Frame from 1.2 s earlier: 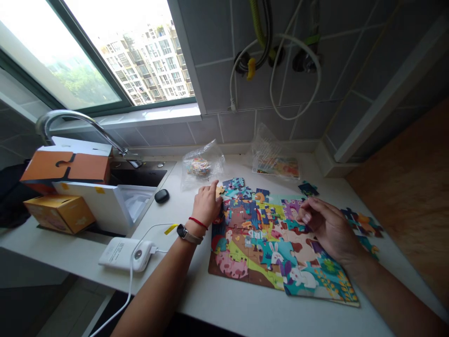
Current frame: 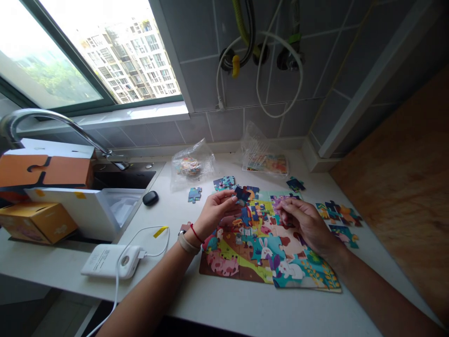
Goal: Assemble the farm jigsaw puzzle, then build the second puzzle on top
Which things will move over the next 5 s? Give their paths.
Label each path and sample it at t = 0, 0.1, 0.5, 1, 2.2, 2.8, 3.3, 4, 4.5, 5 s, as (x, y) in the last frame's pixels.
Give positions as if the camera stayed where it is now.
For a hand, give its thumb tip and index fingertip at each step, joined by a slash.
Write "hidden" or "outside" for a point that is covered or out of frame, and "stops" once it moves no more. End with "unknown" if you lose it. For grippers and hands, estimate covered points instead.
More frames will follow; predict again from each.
dark blue and orange puzzle piece: (243, 195) (244, 197) (254, 209) (254, 210) (264, 212) (258, 223) stops
left hand: (238, 198)/(235, 195) (241, 200)/(236, 198) (255, 213)/(246, 213) (259, 216)/(245, 220) (244, 209)/(249, 208) (251, 221)/(258, 215) (250, 223)/(260, 212) (255, 226)/(260, 216) (260, 234)/(263, 220) (259, 234)/(261, 224)
right hand: (280, 202)/(278, 211) (278, 204)/(277, 213) (265, 219)/(268, 221) (266, 220)/(268, 222) (272, 211)/(277, 211) (265, 222)/(271, 226) (265, 224)/(267, 225) (268, 231)/(261, 220) (268, 230)/(261, 222) (270, 221)/(263, 218)

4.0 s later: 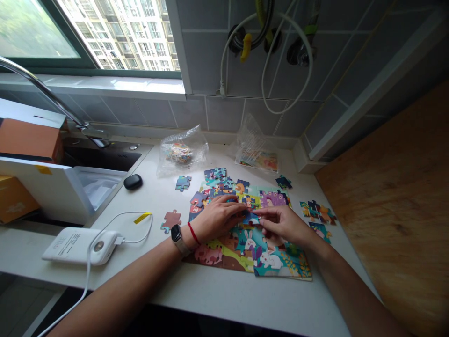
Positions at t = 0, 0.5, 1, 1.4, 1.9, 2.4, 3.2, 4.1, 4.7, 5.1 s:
left hand: (243, 219)/(248, 210) (247, 226)/(250, 213) (246, 226)/(248, 217) (243, 221)/(248, 214) (243, 219)/(249, 212) (243, 221)/(247, 217) (245, 223)/(250, 219) (247, 224)/(249, 214) (241, 213)/(244, 206) (228, 191)/(232, 195)
right hand: (255, 223)/(249, 213) (255, 223)/(249, 214) (257, 214)/(250, 211) (262, 206)/(257, 203) (264, 204)/(258, 202) (267, 244)/(263, 232) (261, 243)/(261, 235) (277, 194)/(274, 197) (270, 199)/(265, 195) (272, 198)/(267, 195)

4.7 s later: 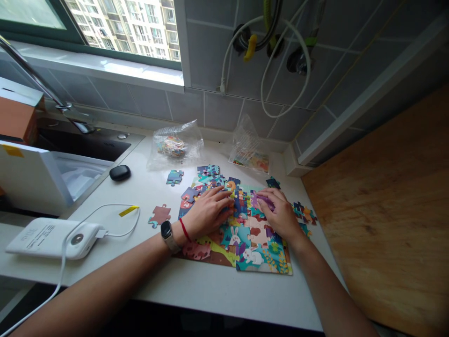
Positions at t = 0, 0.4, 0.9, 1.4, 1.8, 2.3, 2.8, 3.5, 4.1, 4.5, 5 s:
dark teal puzzle piece: (298, 210) (298, 210) (298, 210) (298, 210) (298, 210) (298, 210) (298, 210) (297, 207) (284, 198) (278, 200) (271, 199)
left hand: (231, 210)/(235, 204) (221, 188)/(224, 193) (212, 178)/(205, 198) (208, 187)/(218, 192) (211, 180)/(209, 203) (232, 211)/(220, 221) (233, 215)/(221, 224) (235, 215)/(223, 226) (235, 215)/(223, 226) (237, 221)/(240, 216) (237, 226)/(244, 212)
right hand: (261, 198)/(255, 194) (262, 197)/(257, 194) (261, 197)/(258, 197) (267, 195)/(260, 209) (290, 185)/(279, 183) (365, 194)/(335, 174) (297, 184)/(296, 177) (294, 214)/(289, 202) (281, 207)/(276, 190) (275, 209)/(271, 193) (274, 205)/(269, 196)

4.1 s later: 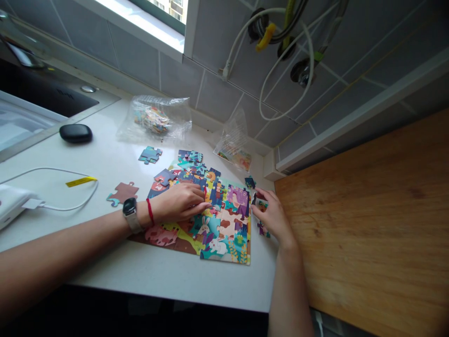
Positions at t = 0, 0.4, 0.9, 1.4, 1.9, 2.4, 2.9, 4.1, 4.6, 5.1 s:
dark teal puzzle piece: (259, 197) (252, 198) (247, 196) (226, 193) stops
left hand: (210, 205)/(196, 214) (211, 212)/(214, 207) (210, 217)/(219, 204) (210, 213)/(217, 204) (218, 216)/(226, 203) (216, 216)/(223, 201) (217, 213)/(222, 198) (213, 206)/(217, 197) (210, 203)/(215, 197) (209, 202)/(214, 196)
right hand: (254, 204)/(252, 188) (247, 205)/(247, 190) (248, 202)/(245, 193) (230, 193)/(229, 191) (230, 192)/(228, 188) (232, 203)/(231, 190) (232, 204)/(231, 189) (222, 201)/(218, 189) (221, 203)/(219, 189) (220, 204)/(217, 191)

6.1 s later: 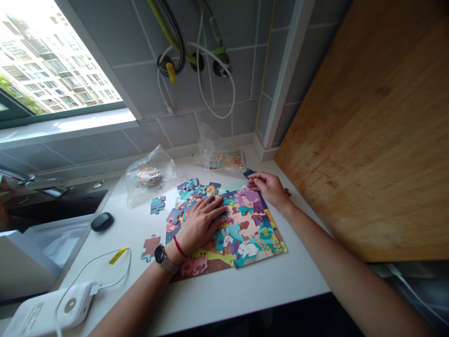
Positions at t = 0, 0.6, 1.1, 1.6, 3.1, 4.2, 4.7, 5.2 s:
left hand: (223, 219)/(228, 208) (225, 220)/(229, 210) (242, 249)/(251, 237) (257, 263)/(262, 244) (260, 244)/(260, 218) (266, 241)/(265, 223) (266, 249)/(269, 230) (265, 248)/(269, 229)
right hand: (250, 178)/(249, 178) (256, 188)/(250, 185) (274, 255)/(259, 217) (275, 254)/(258, 216) (276, 244)/(266, 216) (276, 234)/(264, 217) (274, 222)/(264, 215) (273, 220)/(263, 208)

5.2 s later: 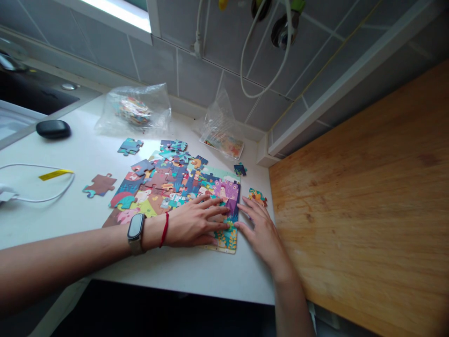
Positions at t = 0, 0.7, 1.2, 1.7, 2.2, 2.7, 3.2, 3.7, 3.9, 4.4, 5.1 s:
assembled puzzle section with rabbits and cow: (217, 216) (217, 218) (217, 218) (217, 219) (217, 218) (214, 217) (206, 218) (203, 215) stops
left hand: (217, 241)/(230, 227) (214, 253)/(229, 235) (212, 258)/(228, 238) (213, 255)/(228, 237) (212, 258)/(228, 235) (189, 178)/(195, 179) (171, 228)/(194, 186) (174, 223)/(190, 190) (174, 222)/(189, 191) (174, 220)/(189, 192) (177, 216)/(190, 191)
right hand: (237, 220)/(235, 206) (235, 226)/(231, 208) (234, 227)/(231, 209) (234, 228)/(231, 209) (238, 212)/(229, 204) (226, 216)/(220, 210) (202, 219)/(201, 207) (187, 221)/(191, 208) (188, 221)/(191, 209) (189, 218)/(190, 207) (187, 217)/(184, 207)

